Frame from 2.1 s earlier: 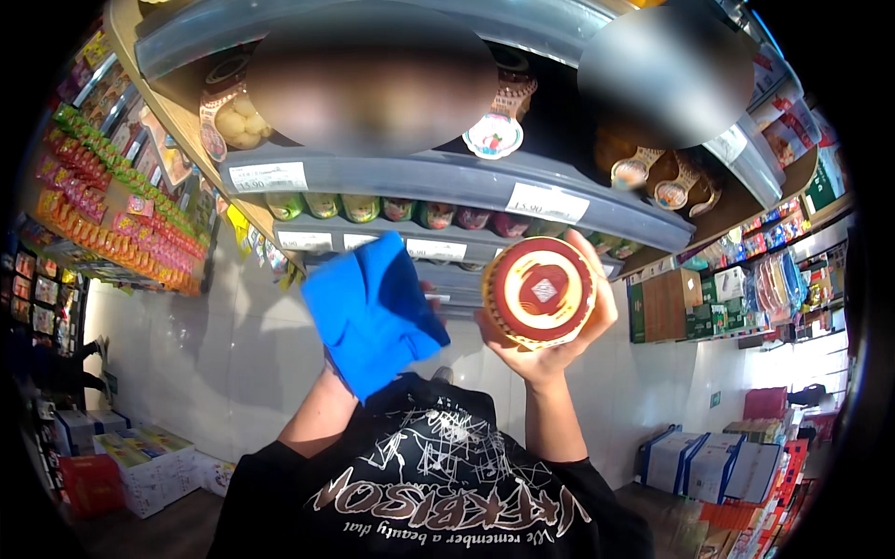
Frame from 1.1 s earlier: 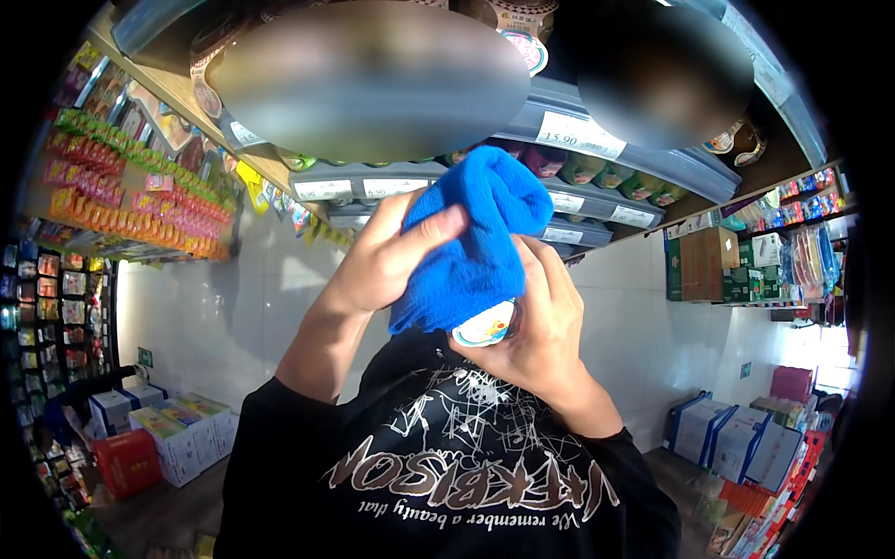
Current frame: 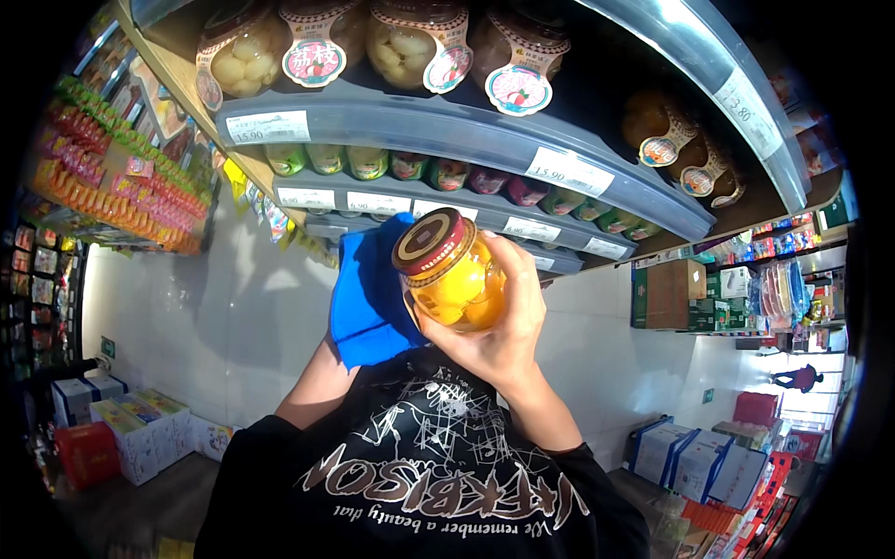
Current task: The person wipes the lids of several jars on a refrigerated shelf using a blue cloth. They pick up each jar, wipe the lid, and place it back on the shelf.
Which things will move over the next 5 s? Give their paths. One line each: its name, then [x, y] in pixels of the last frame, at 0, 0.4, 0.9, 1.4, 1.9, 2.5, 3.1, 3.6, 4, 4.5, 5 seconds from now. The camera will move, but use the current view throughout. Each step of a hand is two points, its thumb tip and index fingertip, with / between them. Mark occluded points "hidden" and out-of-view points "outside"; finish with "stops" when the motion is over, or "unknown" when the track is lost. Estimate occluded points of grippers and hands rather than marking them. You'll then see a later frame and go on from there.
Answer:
blue cloth: [372, 293] [388, 314] [391, 316] [391, 322] [392, 320] [383, 321] [382, 320] [436, 288] [454, 295] [373, 310] [362, 321]
red-lidded jar of yellow peaches: [450, 271] [633, 221] [638, 113] [610, 90] [611, 89] [609, 70] stops
red-lidded jar of pale fruit: [519, 56] [519, 56] [519, 56] [519, 56] [519, 56] [519, 51] [547, 94] [468, 309] [462, 348] [496, 276] [548, 65]
left hand: [367, 232]/[415, 216] [369, 273]/[412, 282] [371, 279]/[417, 280] [370, 288]/[417, 289] [368, 283]/[419, 288] [359, 280]/[408, 278] [354, 282]/[406, 283] [412, 308]/[440, 209] [463, 263]/[473, 250] [357, 275]/[399, 262] [337, 282]/[389, 280]
right hand: [432, 304]/[489, 233] [530, 229]/[665, 208] [577, 120]/[666, 120] [562, 105]/[632, 121] [566, 112]/[643, 118] [471, 71]/[567, 55] [476, 110]/[600, 86] [415, 360]/[456, 256] [424, 355]/[454, 279] [420, 314]/[559, 212] [492, 82]/[589, 61]

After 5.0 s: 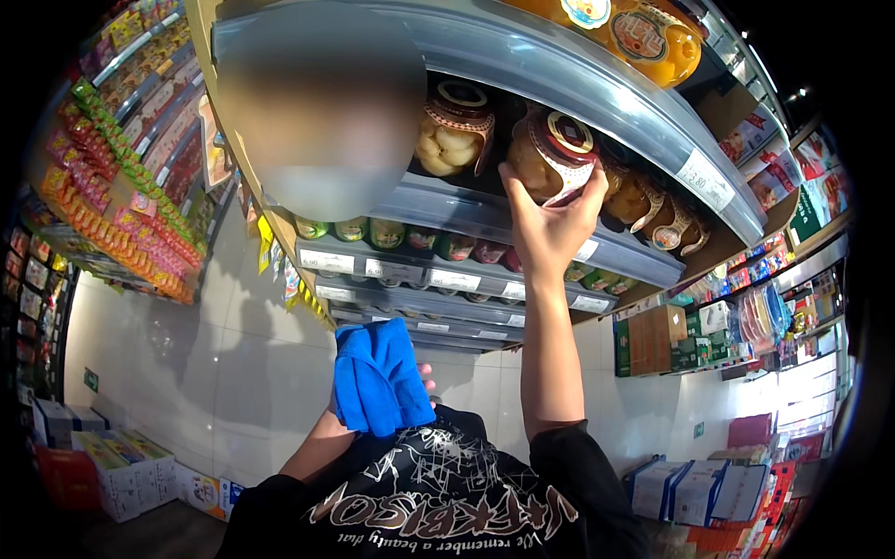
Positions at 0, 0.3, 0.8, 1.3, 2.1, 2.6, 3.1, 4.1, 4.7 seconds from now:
blue cloth: [379, 376] [371, 377] [348, 371] [366, 363] [411, 382] [402, 381] [402, 382] [395, 385] [403, 384]
red-lidded jar of yellow peaches: [610, 170] [610, 170] [610, 170] [610, 170] [601, 178] [592, 173] [593, 175] [589, 170] [603, 181]
left hand: [355, 340]/[405, 339] [349, 341]/[399, 342] [338, 338]/[376, 346] [358, 331]/[389, 337] [391, 350]/[433, 348] [383, 346]/[419, 346] [382, 343]/[419, 348] [371, 350]/[408, 354] [381, 347]/[422, 354]
right hand: [506, 171]/[582, 151] [497, 169]/[578, 154] [510, 173]/[583, 166] [379, 368]/[383, 330] [591, 158]/[623, 168] [602, 172]/[621, 151] [595, 163]/[627, 143] [584, 182]/[590, 158] [614, 210]/[627, 192]

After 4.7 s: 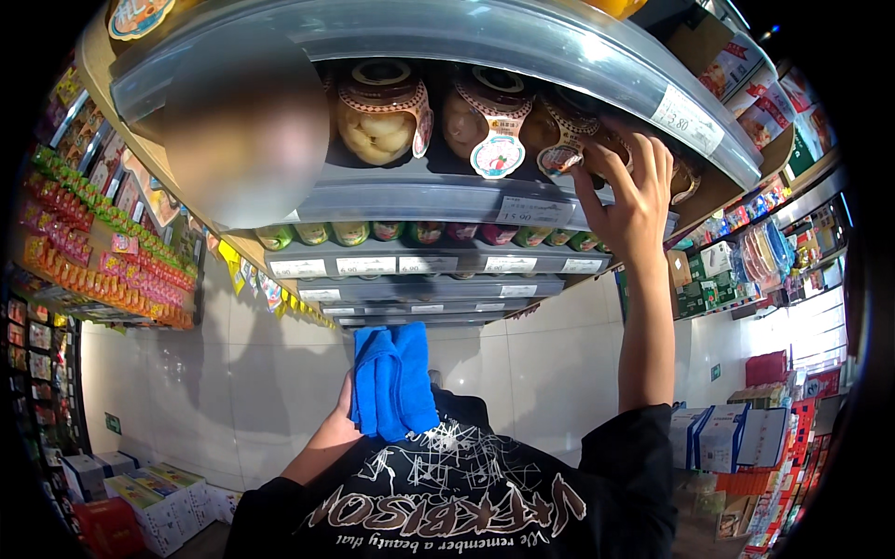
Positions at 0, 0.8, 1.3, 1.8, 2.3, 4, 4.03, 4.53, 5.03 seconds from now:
blue cloth: [393, 380] [462, 357] [476, 357] [483, 349] [512, 320] [498, 333] [496, 337] [484, 355] [480, 359]
red-lidded jar of white fruit: [382, 113] [382, 113] [381, 107] [386, 112] [378, 193] [369, 210] [369, 198] [392, 112] [391, 109]
left hand: [364, 347]/[407, 347] [400, 235]/[338, 191] [418, 129]/[338, 91] [424, 137]/[351, 110] [426, 213]/[335, 156] [415, 271]/[322, 177] [414, 251]/[324, 160] [424, 147]/[364, 78] [414, 146]/[364, 89]
right hand: [582, 165]/[593, 143] [487, 331]/[441, 322] [509, 330]/[481, 328] [502, 330]/[482, 322] [554, 317]/[521, 295] [540, 298]/[474, 286] [531, 305]/[470, 294] [510, 331]/[471, 317] [506, 334]/[468, 320]

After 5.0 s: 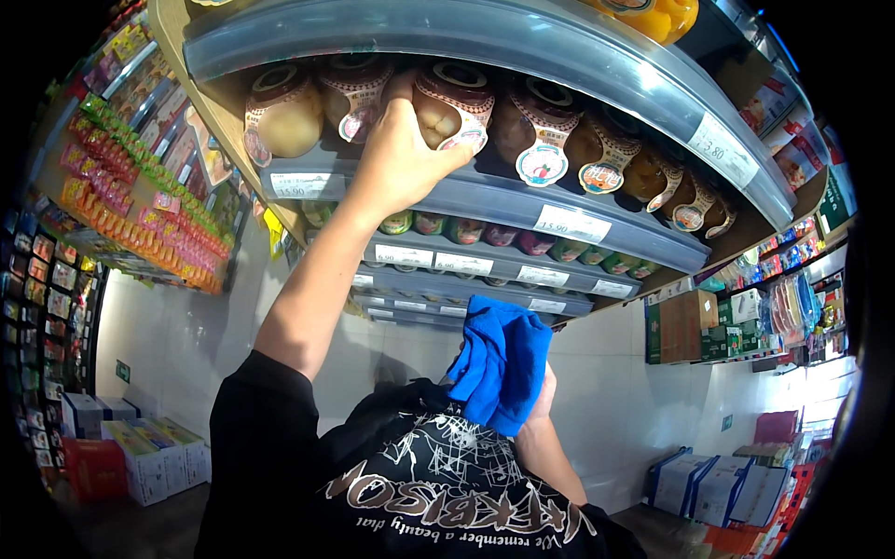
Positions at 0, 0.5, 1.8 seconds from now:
left hand: [469, 145]/[428, 86] [470, 155]/[407, 71] [401, 119]/[310, 87]

